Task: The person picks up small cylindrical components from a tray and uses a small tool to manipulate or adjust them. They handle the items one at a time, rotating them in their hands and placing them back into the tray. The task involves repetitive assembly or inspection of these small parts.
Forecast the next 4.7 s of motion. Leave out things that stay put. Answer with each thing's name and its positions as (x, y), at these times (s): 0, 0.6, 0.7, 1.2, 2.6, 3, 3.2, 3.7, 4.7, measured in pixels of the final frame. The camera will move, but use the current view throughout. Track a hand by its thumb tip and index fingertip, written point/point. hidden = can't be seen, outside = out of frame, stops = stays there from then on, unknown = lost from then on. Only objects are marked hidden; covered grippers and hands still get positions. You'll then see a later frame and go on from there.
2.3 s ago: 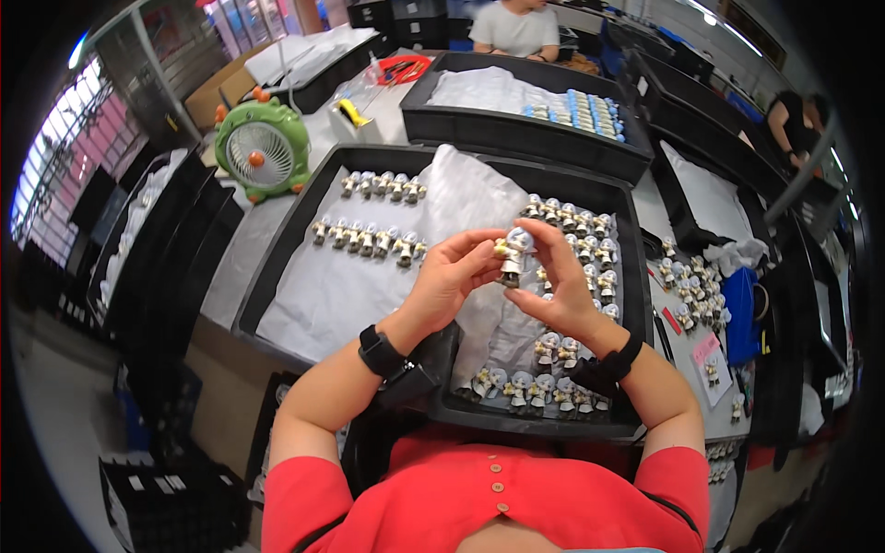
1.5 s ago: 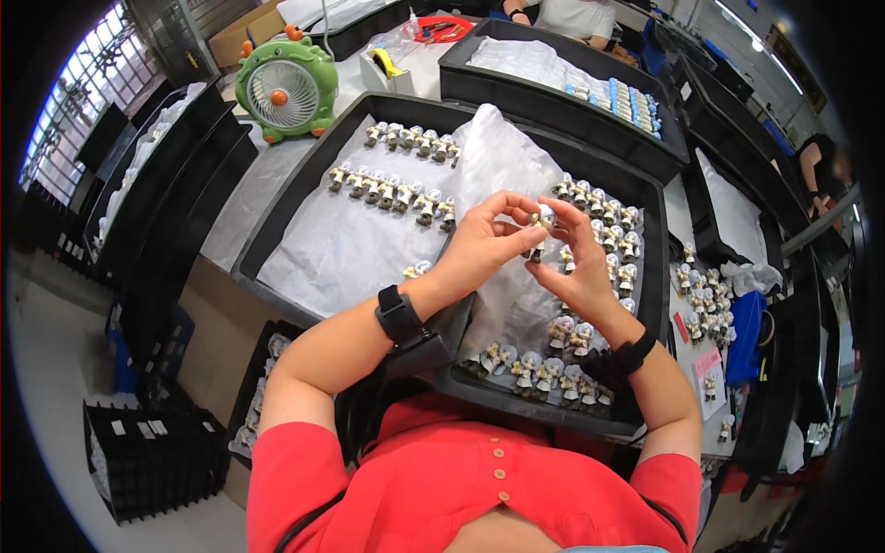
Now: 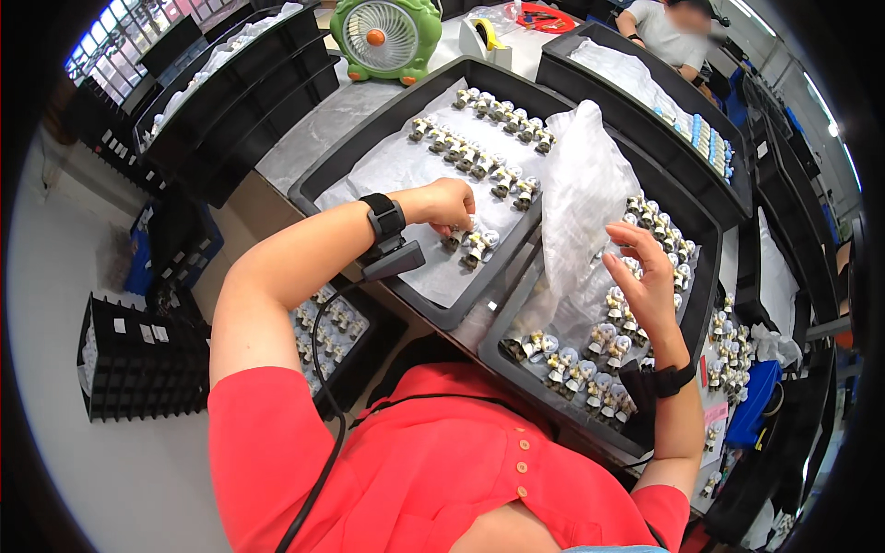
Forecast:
white-haired figurine: hidden (627, 269) (628, 269) (627, 239) stops
left hand: (469, 228)/(468, 217) (601, 225)/(605, 219) (622, 241)/(627, 235) (613, 237)/(618, 220) (614, 237)/(609, 211) (605, 239)/(612, 214) (600, 234)/(608, 210) (612, 243)/(619, 210) (610, 208)/(630, 213)
right hand: (609, 258)/(612, 231) (606, 306)/(610, 285) (614, 297)/(612, 275) (629, 251)/(636, 210) (644, 235)/(621, 209) (639, 244)/(623, 208) (602, 275)/(625, 202) (597, 272)/(645, 201) (594, 271)/(649, 203)

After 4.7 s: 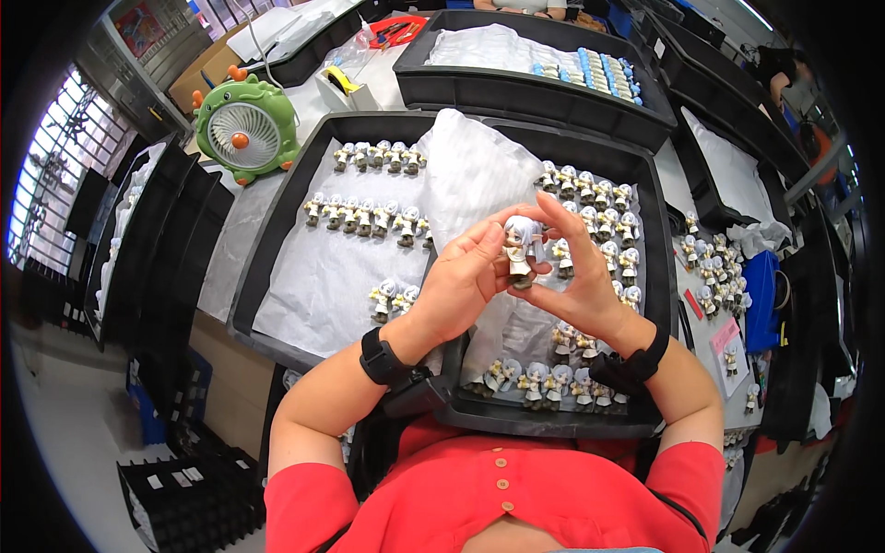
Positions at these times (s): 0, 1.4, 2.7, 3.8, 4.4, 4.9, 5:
white-haired figurine: (520, 250) (518, 249) (347, 293) (360, 299) stops
white-haired figurine: hidden hidden hidden (564, 249) (555, 229) (525, 239) (523, 240)
left hand: (498, 222)/(530, 208) (512, 236)/(530, 213) (358, 287)/(350, 274) (376, 257)/(375, 239) (517, 250)/(519, 232) (521, 248)/(517, 205) (519, 245)/(514, 206)
right hand: (518, 286)/(539, 194) (525, 281)/(536, 201) (539, 260)/(566, 178) (548, 246)/(544, 221) (557, 253)/(550, 199) (526, 275)/(535, 198) (524, 275)/(535, 198)

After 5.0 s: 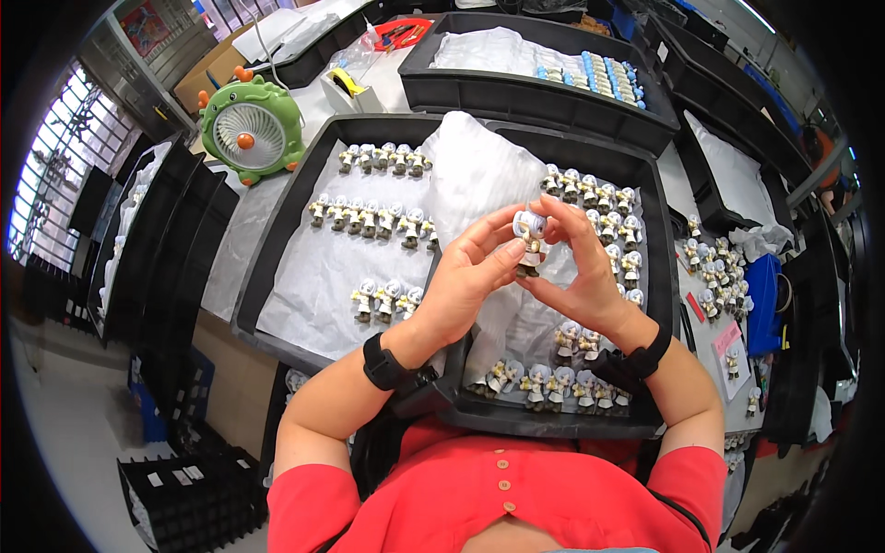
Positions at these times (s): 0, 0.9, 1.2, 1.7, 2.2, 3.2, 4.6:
left hand: (524, 247)/(519, 209) (509, 239)/(525, 205) (508, 236)/(528, 206) (512, 234)/(528, 207) (517, 232)/(525, 207) (525, 239)/(543, 225) (510, 234)/(533, 216)
right hand: (529, 277)/(541, 200) (532, 280)/(554, 191) (532, 280)/(552, 188) (530, 278)/(551, 186) (530, 275)/(551, 185) (517, 289)/(536, 198) (524, 293)/(542, 199)

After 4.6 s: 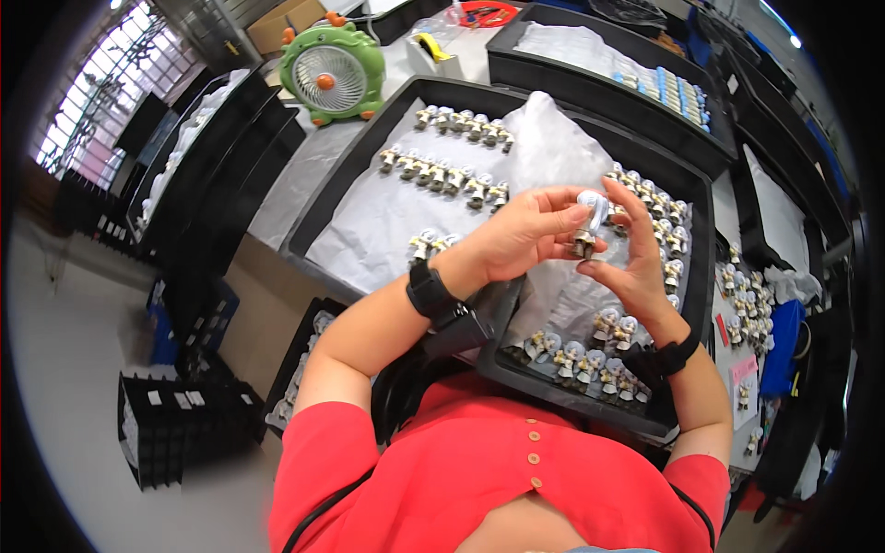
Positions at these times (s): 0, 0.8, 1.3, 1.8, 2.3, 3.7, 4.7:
white-haired figurine: (589, 223) (407, 237) stops
white-haired figurine: hidden hidden (617, 259) (629, 261) (600, 245) (593, 224) (590, 227)
left hand: (580, 205)/(600, 197) (413, 232)/(408, 218) (600, 492)/(617, 494) outside (585, 223)/(586, 197) (585, 216)/(587, 186) (579, 215)/(585, 193)
right hand: (578, 267)/(610, 184) (599, 238)/(607, 191) (599, 269)/(597, 254) (622, 290)/(625, 265) (598, 250)/(600, 198) (577, 267)/(598, 186) (576, 265)/(594, 195)

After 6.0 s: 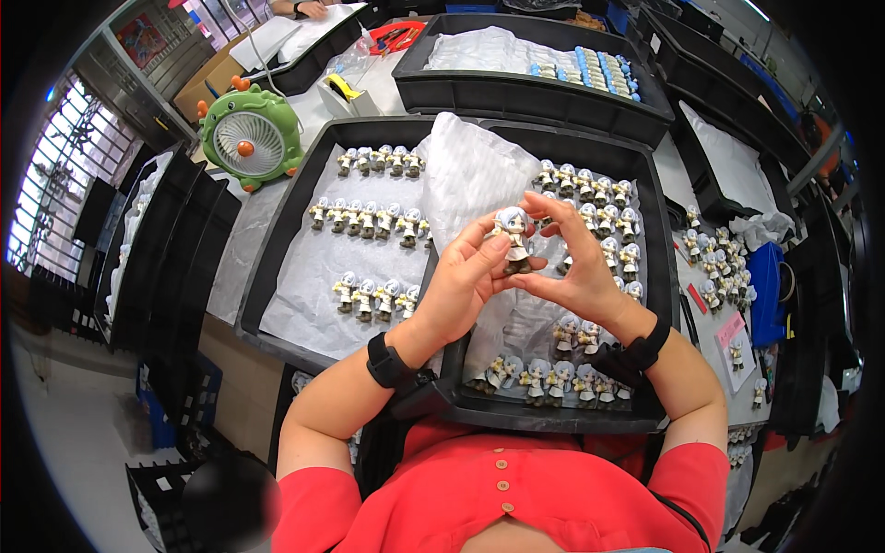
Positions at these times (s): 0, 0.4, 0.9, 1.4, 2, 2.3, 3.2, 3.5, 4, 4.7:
white-haired figurine: (514, 239) (516, 240) (517, 239) (512, 250) (508, 249) (513, 239) (325, 287) stops
white-haired figurine: hidden hidden hidden hidden hidden hidden (566, 264) (566, 264) (570, 255) (510, 246)
left hand: (502, 234)/(518, 209) (498, 229)/(522, 209) (496, 227)/(522, 206) (499, 228)/(531, 219) (488, 221)/(530, 211) (513, 240)/(532, 210) (333, 287)/(326, 282) (329, 285)/(328, 265) (543, 282)/(554, 262) (502, 228)/(517, 214)
right hand: (520, 278)/(530, 196) (520, 278)/(530, 191) (520, 277)/(532, 191) (516, 285)/(526, 202) (513, 287)/(527, 194) (528, 271)/(543, 186) (537, 240)/(548, 172) (555, 211)/(572, 157) (570, 274)/(565, 234) (525, 278)/(532, 194)

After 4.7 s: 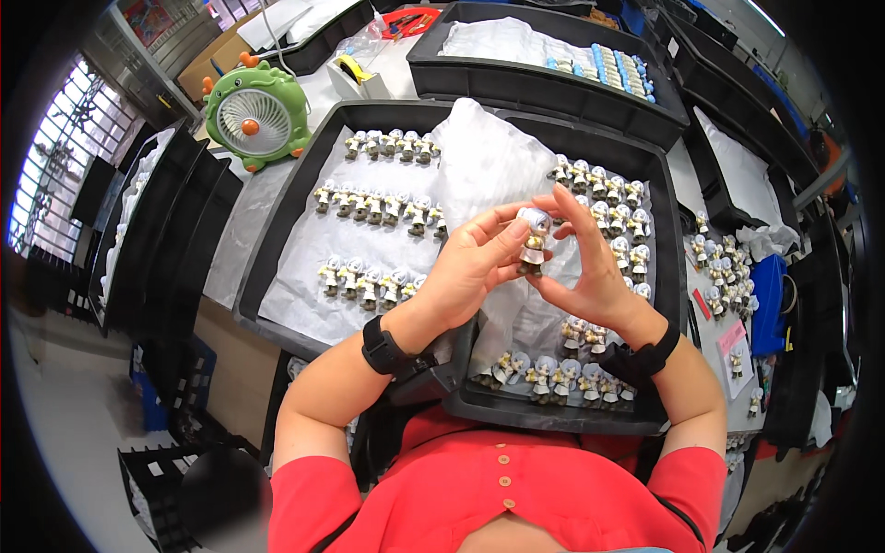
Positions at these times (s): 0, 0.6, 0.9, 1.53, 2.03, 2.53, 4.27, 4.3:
left hand: (521, 221)/(535, 207) (513, 218)/(521, 204) (524, 225)/(524, 204) (518, 219)/(532, 204) (516, 213)/(534, 205) (524, 226)/(540, 217) (532, 248)/(554, 219) (531, 248)/(554, 219)

